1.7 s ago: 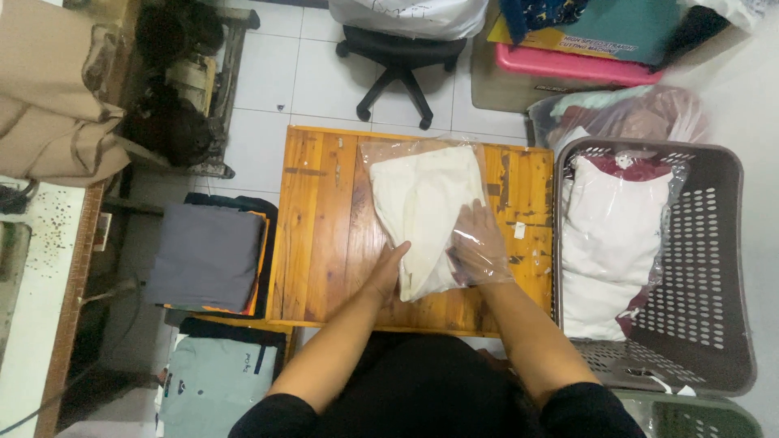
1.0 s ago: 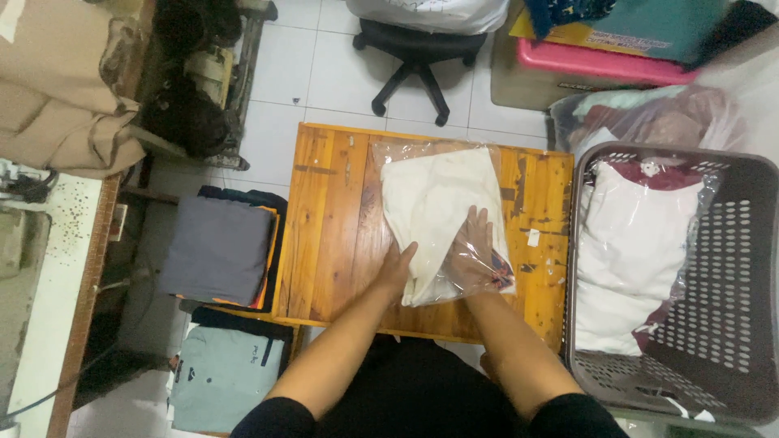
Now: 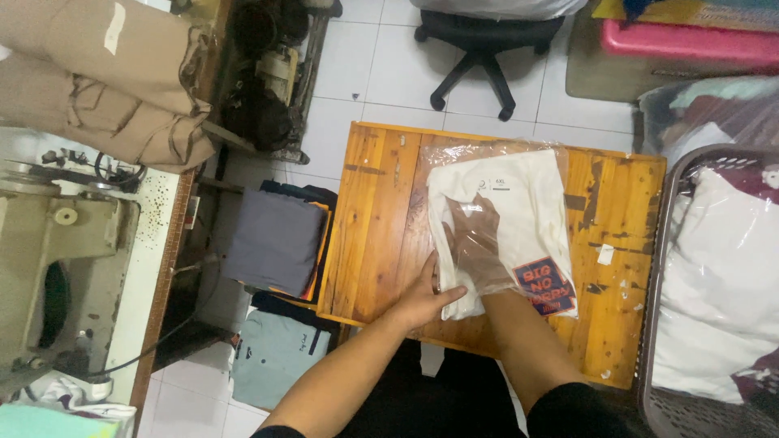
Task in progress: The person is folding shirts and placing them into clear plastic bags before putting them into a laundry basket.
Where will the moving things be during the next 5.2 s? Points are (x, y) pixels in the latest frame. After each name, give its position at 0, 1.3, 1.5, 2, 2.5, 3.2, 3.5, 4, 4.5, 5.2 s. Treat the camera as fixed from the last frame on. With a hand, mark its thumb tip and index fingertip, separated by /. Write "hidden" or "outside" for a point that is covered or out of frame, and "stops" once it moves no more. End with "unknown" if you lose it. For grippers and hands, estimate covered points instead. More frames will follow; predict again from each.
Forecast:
left hand: (469, 287)/(436, 252) (455, 308)/(438, 253) (457, 304)/(439, 249) (466, 296)/(435, 247) (464, 283)/(439, 252) (463, 292)/(430, 262) (451, 298)/(425, 260) (441, 301)/(441, 263) (443, 304)/(447, 262) (436, 324)/(440, 312)
right hand: (445, 225)/(449, 200) (445, 211)/(440, 187) (441, 202)/(442, 198) (469, 214)/(491, 184) (458, 295)/(461, 259) (431, 269)/(439, 242) (479, 272)/(508, 239) (493, 299)/(526, 256) (517, 283)/(529, 253) (551, 355)/(557, 344)

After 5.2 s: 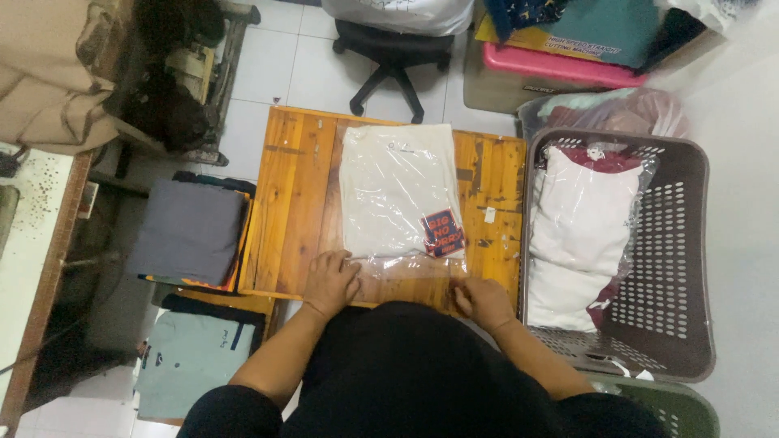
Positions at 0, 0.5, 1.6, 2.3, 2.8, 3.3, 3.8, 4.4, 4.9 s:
white shirt in clear plastic bag: (400, 195) (397, 197) (399, 201) (345, 151) (400, 195) (402, 197) (398, 199) (398, 198) (403, 193)
left hand: (356, 277)/(358, 266) (343, 281)/(345, 277) (354, 237)/(353, 236) (326, 89)/(311, 92) (383, 165)/(367, 153) (349, 230)/(343, 226) (339, 224)/(319, 238) (397, 245)/(387, 212) (420, 242)/(417, 209)
right hand: (453, 292)/(457, 284) (452, 280)/(460, 268) (447, 240)/(444, 248) (417, 240)/(420, 184) (451, 246)/(455, 251) (461, 240)/(466, 241) (476, 258)/(474, 259) (447, 231)/(462, 228) (462, 227)/(471, 236)

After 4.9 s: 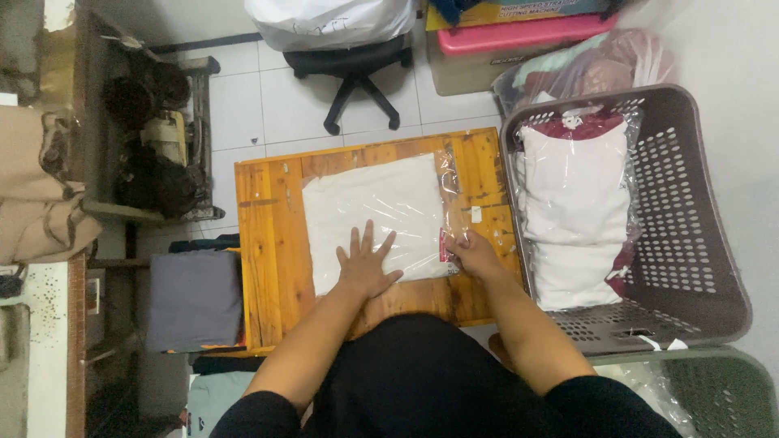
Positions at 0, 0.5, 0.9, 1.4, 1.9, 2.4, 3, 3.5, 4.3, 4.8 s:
white shirt in clear plastic bag: (376, 223) (379, 224) (382, 219) (397, 221) (395, 222) (402, 216) (399, 220) (397, 222) (397, 214) (394, 215)
left hand: (403, 270)/(393, 235) (403, 256)/(395, 233) (416, 197)/(409, 193) (441, 160)/(440, 160) (438, 155)/(442, 151) (446, 138)/(446, 147) (434, 162)/(443, 154) (434, 160)/(441, 159) (450, 210)/(438, 158) (454, 192)/(454, 166)
right hand: (445, 241)/(457, 246) (433, 220)/(458, 203) (457, 258)/(469, 265) (453, 249)/(460, 248) (470, 256)/(476, 256) (477, 257)/(477, 250) (459, 269)/(466, 254) (451, 271)/(460, 252) (443, 282)/(461, 254) (459, 218)/(478, 217)

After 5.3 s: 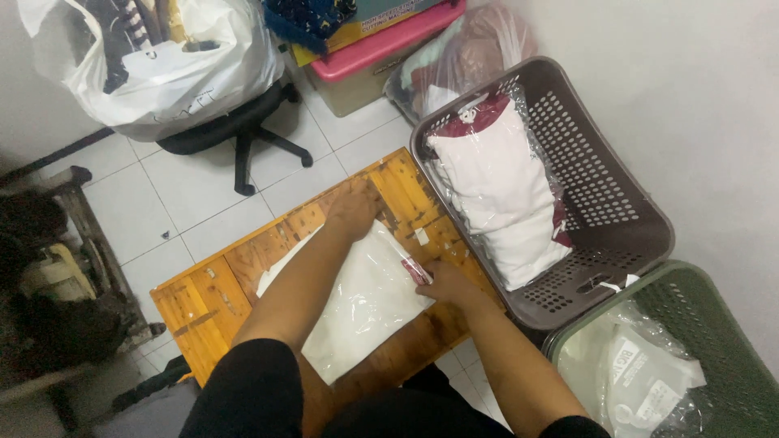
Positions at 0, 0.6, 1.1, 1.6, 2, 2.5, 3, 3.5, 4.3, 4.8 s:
white shirt in clear plastic bag: (347, 292) (347, 222) (342, 277) (346, 272) (342, 278) (345, 285) (353, 296) (391, 271) (506, 151) (512, 144)
left hand: (373, 210)/(380, 210) (290, 237)/(288, 221) (326, 359)/(322, 343) (310, 335)/(296, 339) (307, 343)/(300, 349) (320, 355)/(312, 348) (332, 361)/(330, 355) (383, 330)/(374, 315) (485, 209)/(463, 196) (525, 196)/(484, 171)
right hand: (417, 291)/(422, 276) (425, 239)/(421, 221) (400, 350)/(397, 322) (406, 308)/(422, 305) (401, 311)/(420, 311) (397, 318)/(401, 308) (412, 332)/(411, 282) (455, 292)/(433, 252) (567, 183)/(562, 150) (567, 171)/(567, 138)

